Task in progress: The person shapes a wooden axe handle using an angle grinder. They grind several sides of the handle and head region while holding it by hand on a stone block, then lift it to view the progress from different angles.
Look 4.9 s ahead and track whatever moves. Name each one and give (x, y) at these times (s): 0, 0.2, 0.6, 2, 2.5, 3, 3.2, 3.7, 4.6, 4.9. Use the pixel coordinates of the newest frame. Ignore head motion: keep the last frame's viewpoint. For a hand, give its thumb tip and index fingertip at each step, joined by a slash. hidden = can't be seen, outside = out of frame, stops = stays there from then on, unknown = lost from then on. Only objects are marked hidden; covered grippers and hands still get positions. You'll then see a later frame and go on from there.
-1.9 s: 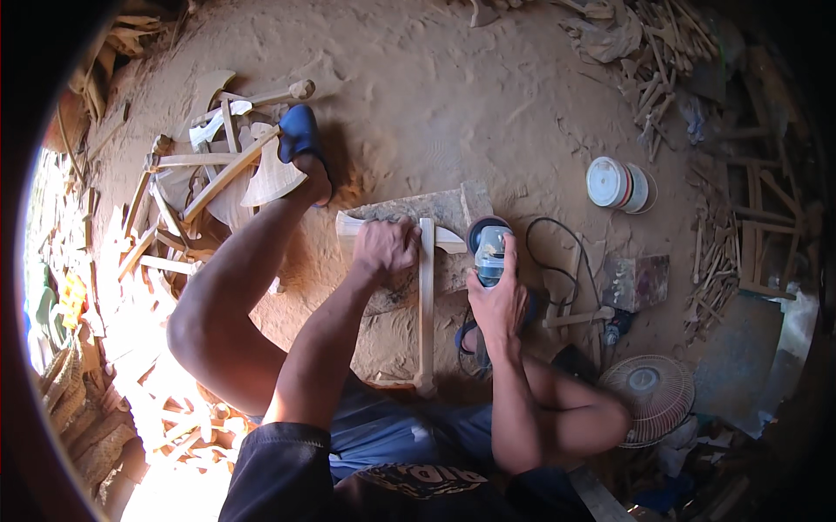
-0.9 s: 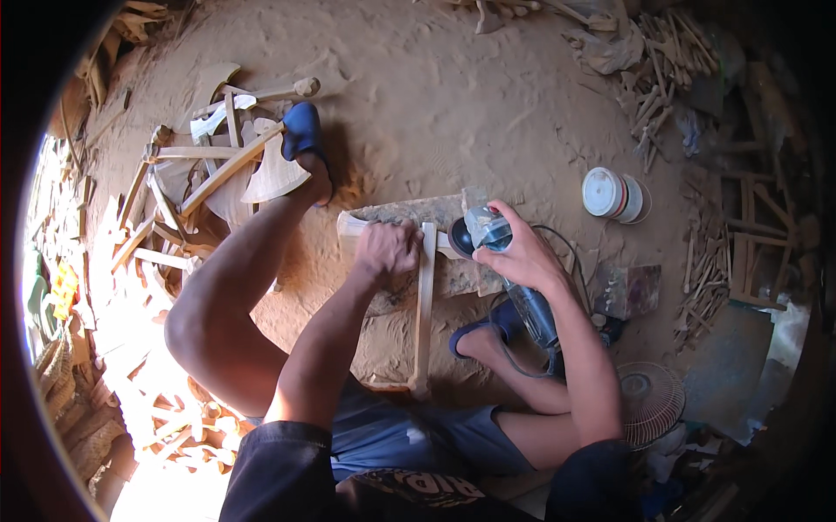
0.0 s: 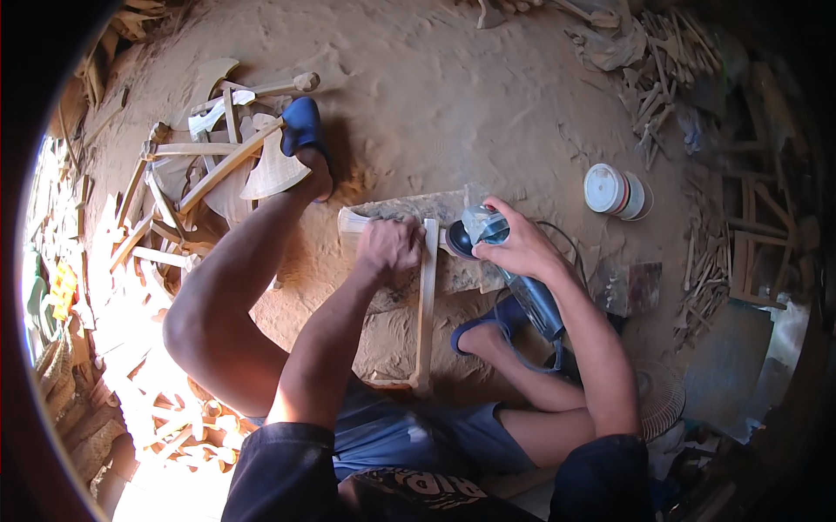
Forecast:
wooden axe with knobbed handle: (427, 282) (426, 281) (427, 281) (426, 282) (425, 281) (425, 280) (423, 281) (425, 280) (442, 268) (453, 262)
blue and silver angle grinder: (513, 265) (522, 281) (522, 306) (461, 289) (481, 303) (483, 296) (498, 295) (502, 313) (574, 346) (584, 352)
left hand: (422, 228)/(408, 233) (421, 228)/(407, 232) (422, 229)/(407, 232) (419, 229)/(405, 230) (419, 229)/(405, 232) (417, 230)/(405, 230) (417, 230)/(404, 231) (419, 229)/(405, 232) (431, 295)/(434, 264) (441, 265)/(454, 252)
right hand: (479, 251)/(491, 202) (492, 264)/(505, 219) (500, 293)/(525, 251) (447, 306)/(466, 265) (464, 311)/(493, 280) (464, 304)/(493, 273) (478, 301)/(511, 270) (482, 300)/(509, 262) (573, 331)/(612, 306) (586, 334)/(623, 316)

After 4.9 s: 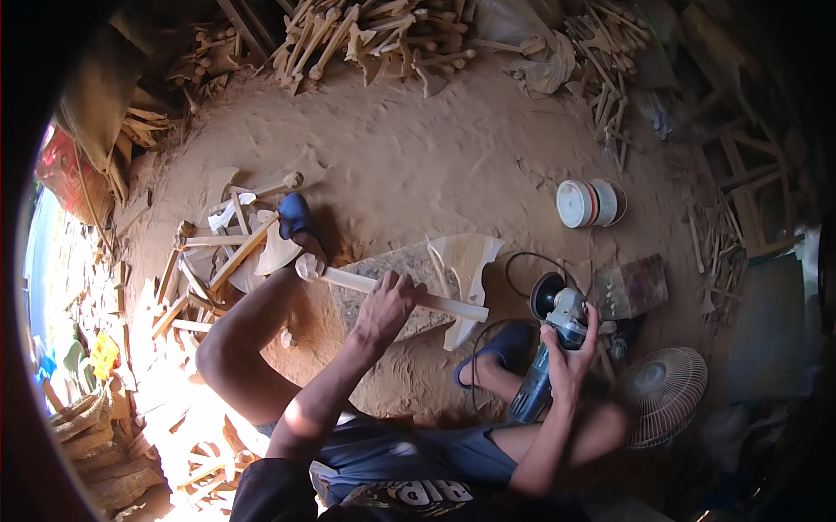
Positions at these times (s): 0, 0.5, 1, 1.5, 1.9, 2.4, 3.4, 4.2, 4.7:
wooden axe with knobbed handle: (418, 298) (392, 285) stops
blue and silver angle grinder: (553, 348) (483, 331) (444, 335) (441, 338) (483, 324) (444, 328) (479, 317) (500, 342) (452, 303)
left hand: (408, 302)/(418, 290) (402, 280)/(382, 249) (400, 282)/(376, 241) stops
right hand: (546, 330)/(585, 305) (474, 346)/(490, 303) (441, 355)/(447, 313) (439, 356)/(445, 315) (470, 332)/(491, 294) (436, 343)/(450, 300) (465, 322)/(486, 284) (483, 339)/(514, 308) (442, 314)/(458, 272)

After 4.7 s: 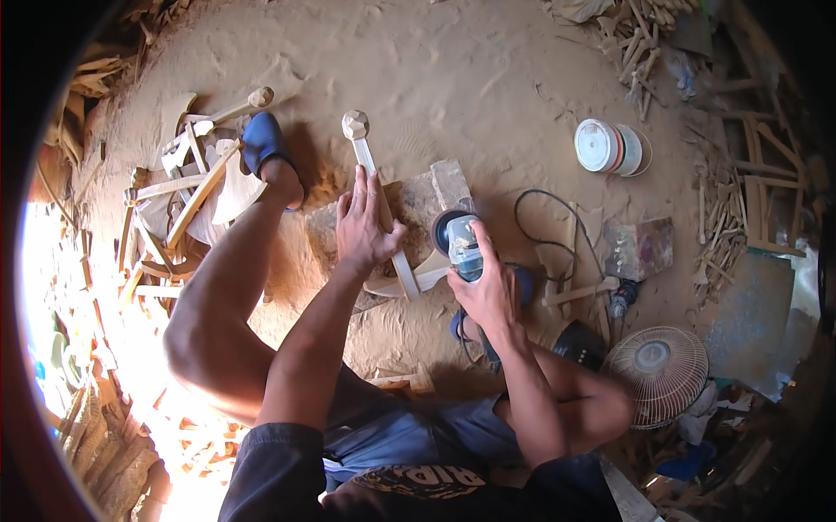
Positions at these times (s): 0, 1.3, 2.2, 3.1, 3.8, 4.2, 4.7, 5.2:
wooden axe with knobbed handle: (388, 232) (432, 234) (434, 250) (441, 249) (443, 249) (441, 248) (427, 245) (367, 184)
blue and silver angle grinder: (468, 261) (563, 321) (503, 218) (525, 202) (525, 203) (549, 208) (590, 288) (584, 319)
left hand: (397, 225)/(371, 171) (415, 241)/(416, 220) (443, 265)/(443, 243) (445, 264)/(445, 241) (443, 263)/(440, 243) (442, 265)/(440, 245) (419, 256)/(434, 235) (373, 177)/(358, 173)
right hand: (454, 273)/(478, 222) (550, 306)/(596, 283) (477, 210)/(483, 157) (501, 184)/(513, 142) (502, 185)/(515, 144) (530, 184)/(550, 154) (579, 270)/(612, 239) (579, 303)/(620, 278)

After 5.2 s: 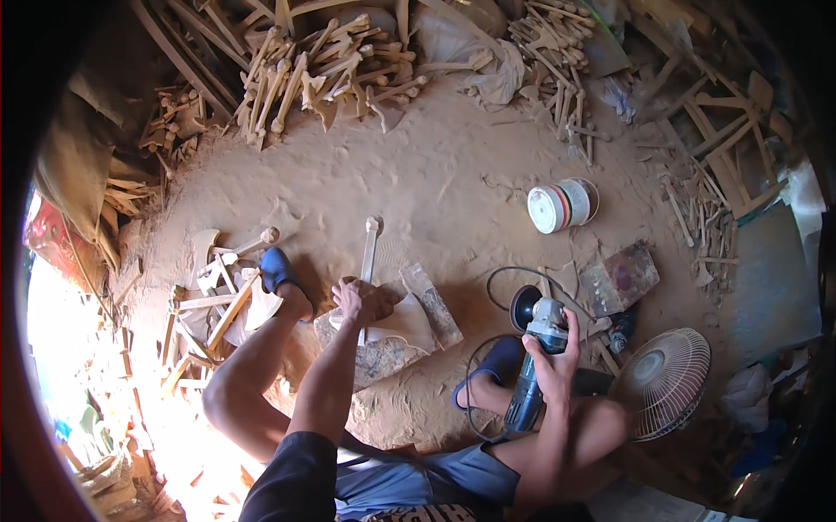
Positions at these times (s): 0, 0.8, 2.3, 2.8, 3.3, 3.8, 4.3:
wooden axe with knobbed handle: (366, 295) (398, 280) (392, 291) (423, 320) (430, 325) stops
blue and silver angle grinder: (539, 352) (533, 357) (513, 346) (547, 320) (528, 297) (501, 290) (536, 266)
left hand: (369, 289)/(358, 288) (409, 260)/(407, 272) (390, 262)/(391, 276) (425, 318)/(410, 306) (437, 336)/(438, 320) (435, 334)/(438, 317) (447, 335)/(439, 317)
right hand: (528, 340)/(563, 309) (527, 338)/(555, 316) (511, 320)/(523, 309) (545, 296)/(555, 291) (504, 277)/(527, 255) (474, 278)/(487, 254) (514, 251)/(532, 220)

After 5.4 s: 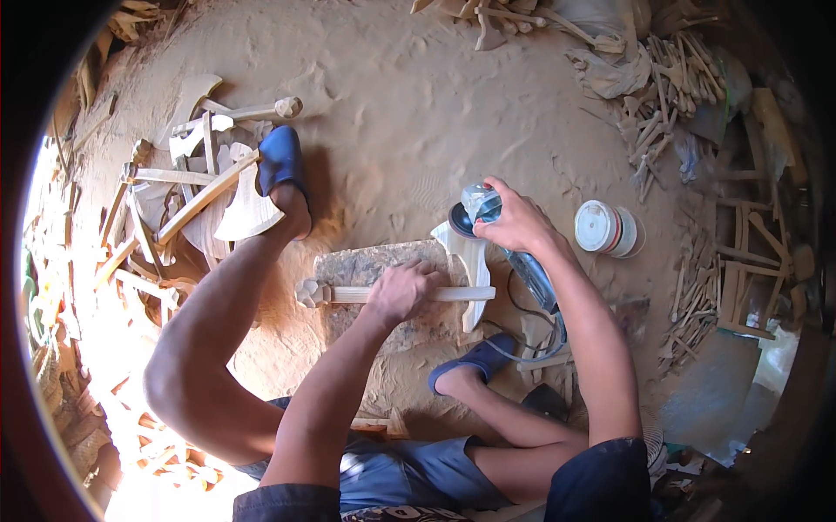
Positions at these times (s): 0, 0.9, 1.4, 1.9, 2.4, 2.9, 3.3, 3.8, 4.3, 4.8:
blue and silver angle grinder: (507, 240) (490, 247) (490, 247) (489, 246) (512, 235) (541, 243) (502, 244) (552, 251) (542, 251) (479, 263)
right hand: (482, 229)/(492, 183) (465, 242)/(471, 188) (469, 246)/(470, 190) (468, 245)/(470, 190) (489, 223)/(500, 178) (518, 220)/(535, 183) (483, 232)/(494, 187) (534, 221)/(554, 188) (526, 228)/(547, 191) (464, 271)/(476, 216)

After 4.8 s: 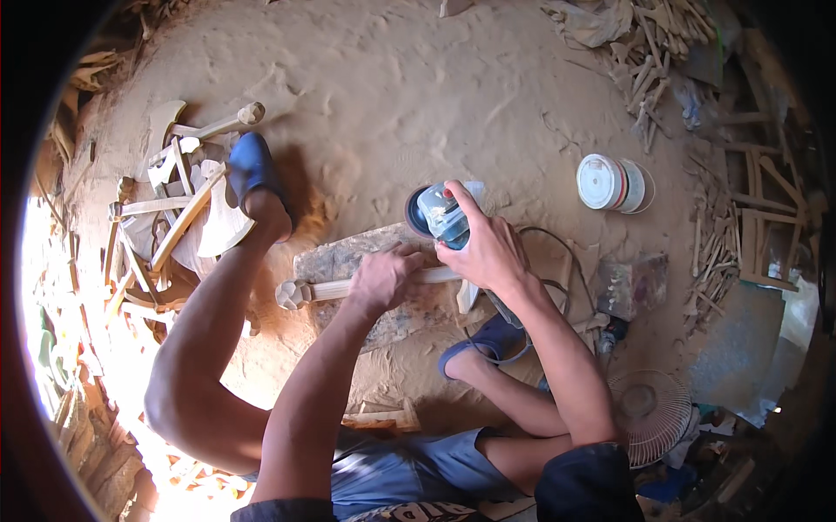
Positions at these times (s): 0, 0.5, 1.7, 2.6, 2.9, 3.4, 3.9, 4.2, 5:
wooden axe with knobbed handle: (408, 277) (409, 276) (395, 225) (283, 220) (326, 226) (344, 261) stops
blue and silver angle grinder: (462, 238) (482, 227) (556, 339) (562, 365) (547, 364) (426, 307) (418, 302) (411, 301) (421, 326)
left hand: (423, 290)/(424, 263) (421, 289)/(414, 268) (406, 228)/(382, 207) (309, 242)/(290, 204) (344, 196)/(341, 192) (356, 216)/(350, 229) (354, 218)/(350, 226) (354, 216)/(349, 229) (352, 216)/(356, 215)
right hand: (447, 249)/(453, 187) (467, 223)/(485, 165) (536, 331)/(589, 296) (544, 361)/(605, 327) (523, 359)/(586, 308) (429, 332)/(420, 269) (422, 325)/(408, 266) (416, 324)/(403, 263) (422, 345)/(416, 279)

